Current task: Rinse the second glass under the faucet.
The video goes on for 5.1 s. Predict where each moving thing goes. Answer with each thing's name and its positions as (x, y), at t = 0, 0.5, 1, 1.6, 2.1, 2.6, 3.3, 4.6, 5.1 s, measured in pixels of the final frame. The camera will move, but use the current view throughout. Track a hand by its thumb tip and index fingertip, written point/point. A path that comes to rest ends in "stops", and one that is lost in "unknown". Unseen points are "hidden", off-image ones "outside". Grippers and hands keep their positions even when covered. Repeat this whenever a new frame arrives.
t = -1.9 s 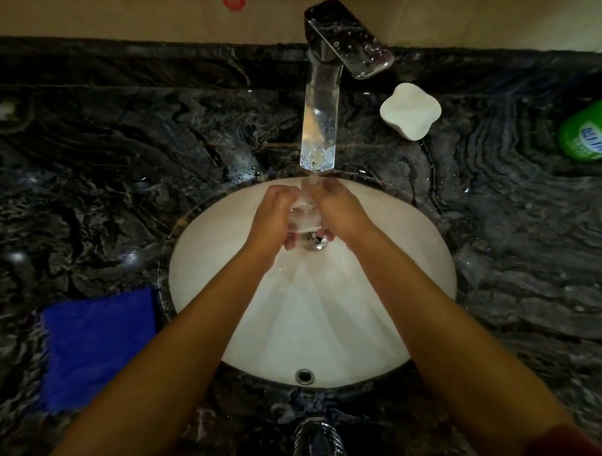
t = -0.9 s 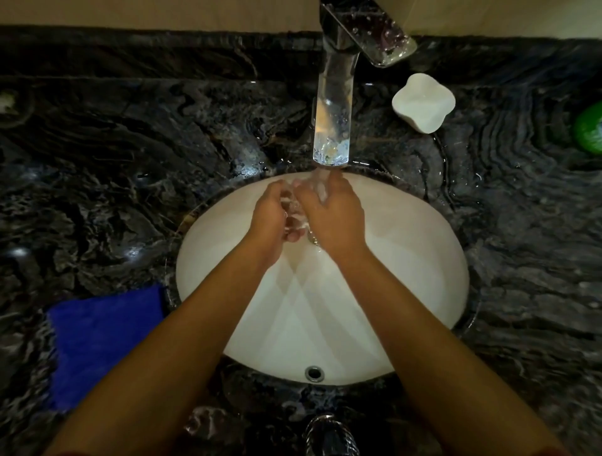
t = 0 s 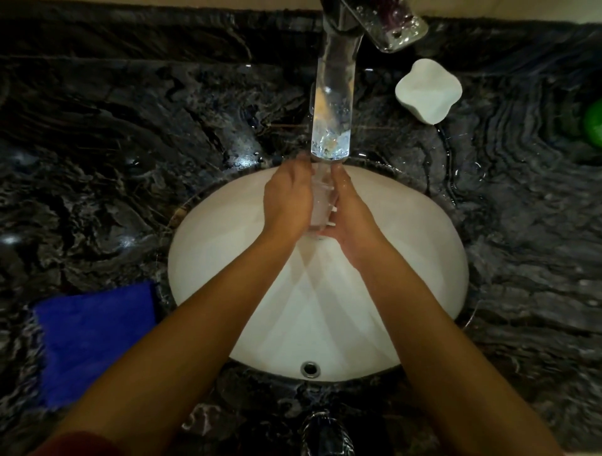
clear drinking glass: (320, 200) (327, 195) (326, 204) (330, 216) (327, 200) (320, 196) (331, 186) (329, 192) (319, 192)
left hand: (296, 157)/(314, 169) (318, 174)/(316, 178) (326, 171)/(329, 174) (330, 181)/(340, 202) (317, 173)/(331, 188) (307, 163)/(313, 184) (289, 185)/(291, 182) (310, 157)/(314, 154) (311, 146)/(320, 158)
right hand: (332, 166)/(312, 178) (343, 161)/(314, 173) (323, 158)/(306, 176) (324, 158)/(303, 191) (343, 175)/(316, 193) (323, 174)/(321, 176) (319, 219)/(331, 174) (299, 203)/(311, 211) (328, 169)/(334, 182)

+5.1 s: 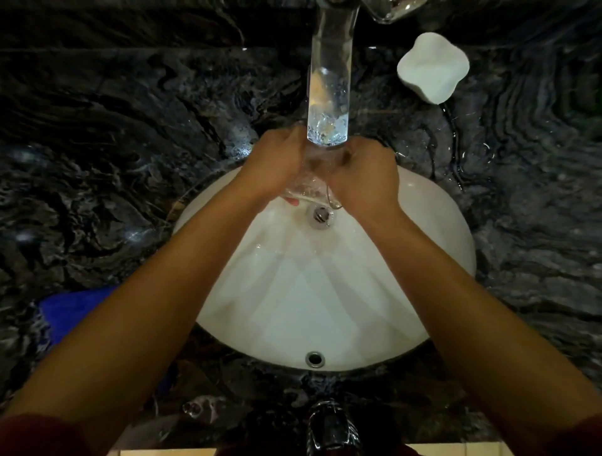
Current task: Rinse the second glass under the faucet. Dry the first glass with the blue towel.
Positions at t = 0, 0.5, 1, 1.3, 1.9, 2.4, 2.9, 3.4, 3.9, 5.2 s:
clear drinking glass: (318, 181) (314, 179) (309, 187) (309, 192) (285, 203) (259, 215) (186, 344) (204, 427) (202, 424) (203, 422)
blue towel: (75, 316) (75, 316) (75, 316) (75, 316) (75, 316) (75, 316) (75, 316) (75, 316) (75, 316) (44, 405)
chrome faucet lever: (391, 8) (391, 8) (391, 8) (391, 8) (391, 8) outside outside outside outside outside
left hand: (307, 133)/(317, 146) (295, 144)/(296, 156) (335, 210)/(314, 160) (314, 222)/(294, 174) (321, 224)/(285, 164) (294, 251)/(250, 182) (231, 379)/(160, 323) (242, 450)/(173, 424) (230, 448)/(159, 415) outside
right hand: (326, 157)/(333, 170) (319, 163)/(304, 171) (320, 167)/(297, 191) (330, 167)/(318, 170) (374, 117)/(400, 54) (338, 112)/(386, 3) (341, 133)/(393, 27) (339, 139)/(387, 24) (192, 250)/(188, 171) (34, 434)/(8, 411)

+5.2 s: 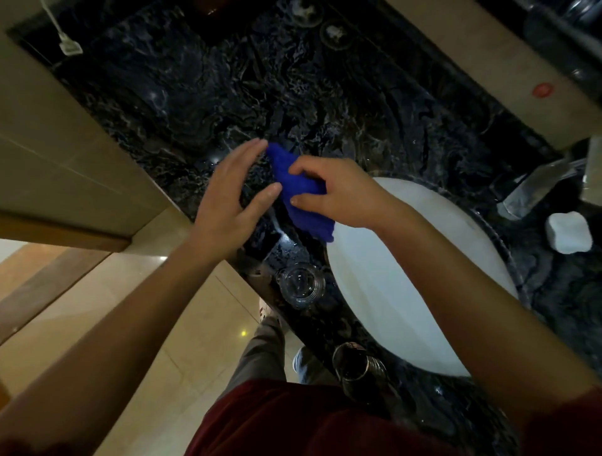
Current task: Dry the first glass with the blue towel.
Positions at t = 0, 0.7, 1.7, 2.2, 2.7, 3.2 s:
clear drinking glass: (302, 284) (302, 284) (302, 284) (304, 276) (305, 282) (352, 276)
blue towel: (301, 196) (335, 273) (375, 341) (384, 327) (393, 327) (400, 288)
left hand: (276, 184)/(264, 147) (352, 223)/(348, 232) (306, 269)/(309, 271) (319, 306)/(316, 291) (300, 268)/(308, 279) (318, 245)/(337, 270)
right hand: (295, 202)/(291, 183) (389, 277)/(351, 239) (414, 329)/(408, 317) (417, 317)/(410, 303) (427, 317)/(423, 305) (430, 297)/(407, 270)

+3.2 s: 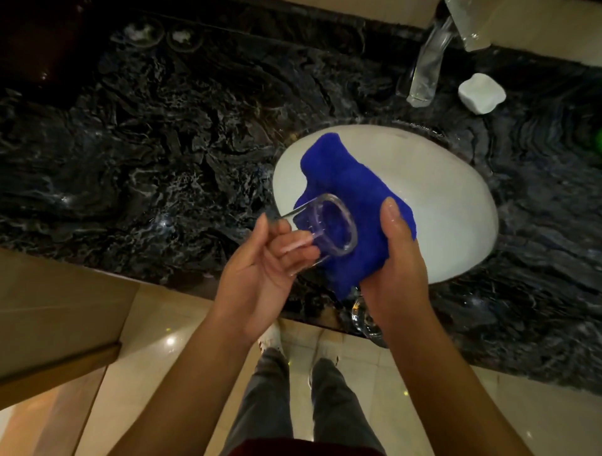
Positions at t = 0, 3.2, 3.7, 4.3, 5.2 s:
clear drinking glass: (318, 232) (337, 216) (338, 199) (329, 189) (330, 248)
blue towel: (356, 209) (353, 191) (343, 199) (344, 203) (354, 252)
left hand: (264, 221)/(293, 231) (319, 219)/(350, 223) (351, 225)/(357, 207) (349, 215)/(351, 192) (354, 258)/(339, 271)
right hand: (387, 200)/(353, 189) (400, 197)/(327, 175) (370, 181)/(331, 181) (370, 170)/(330, 186) (349, 208)/(325, 230)

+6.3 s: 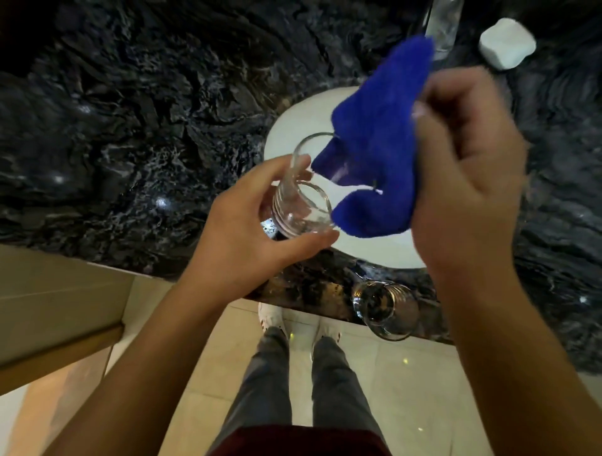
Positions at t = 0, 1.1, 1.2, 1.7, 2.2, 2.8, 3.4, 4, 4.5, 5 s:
clear drinking glass: (318, 188) (307, 203) (301, 199) (321, 200) (327, 209) (331, 206) (323, 199) (319, 236) (332, 233) (309, 205)
blue towel: (381, 141) (336, 218) (324, 206) (342, 216) (332, 227) (342, 225) (365, 214) (351, 220) (340, 258) (335, 222)
left hand: (333, 235)/(309, 164) (273, 189)/(287, 178) (266, 177)/(283, 175) (292, 167)/(300, 163) (312, 153)/(323, 174) (297, 144)/(328, 165) (278, 167)/(310, 172) (326, 197)/(357, 217) (297, 180)/(324, 192) (266, 168)/(296, 181)
right hand: (406, 110)/(392, 115) (365, 208)/(354, 191) (340, 231)/(321, 206) (378, 226)/(327, 181) (332, 259)/(302, 206) (348, 261)/(315, 210) (392, 225)/(389, 188) (357, 241)/(350, 211) (351, 217)/(339, 229) (358, 250)/(362, 176)

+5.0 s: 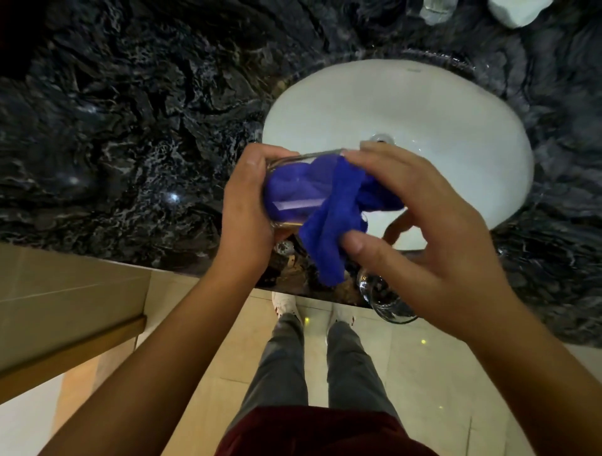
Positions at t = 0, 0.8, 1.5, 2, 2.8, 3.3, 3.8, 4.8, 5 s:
clear drinking glass: (306, 190) (348, 207) (330, 217) (345, 215) (348, 258) (302, 194) (248, 201) (77, 228) (83, 228)
blue towel: (327, 205) (352, 208) (333, 217) (345, 214) (366, 213) (379, 291) (317, 279) (164, 272) (168, 268)
left hand: (259, 154)/(290, 165) (301, 158)/(333, 161) (288, 166)/(322, 188) (293, 181)/(322, 175) (302, 199)/(329, 213) (247, 169)/(299, 182) (194, 184)/(216, 168) (81, 258)/(54, 208) (89, 255)/(58, 209)
right hand: (352, 233)/(354, 155) (375, 186)/(391, 197) (361, 229)/(337, 192) (376, 195)/(373, 238) (320, 183)/(319, 189) (328, 233)/(321, 186) (237, 233)/(258, 167) (95, 254)/(84, 207) (102, 250)/(96, 211)

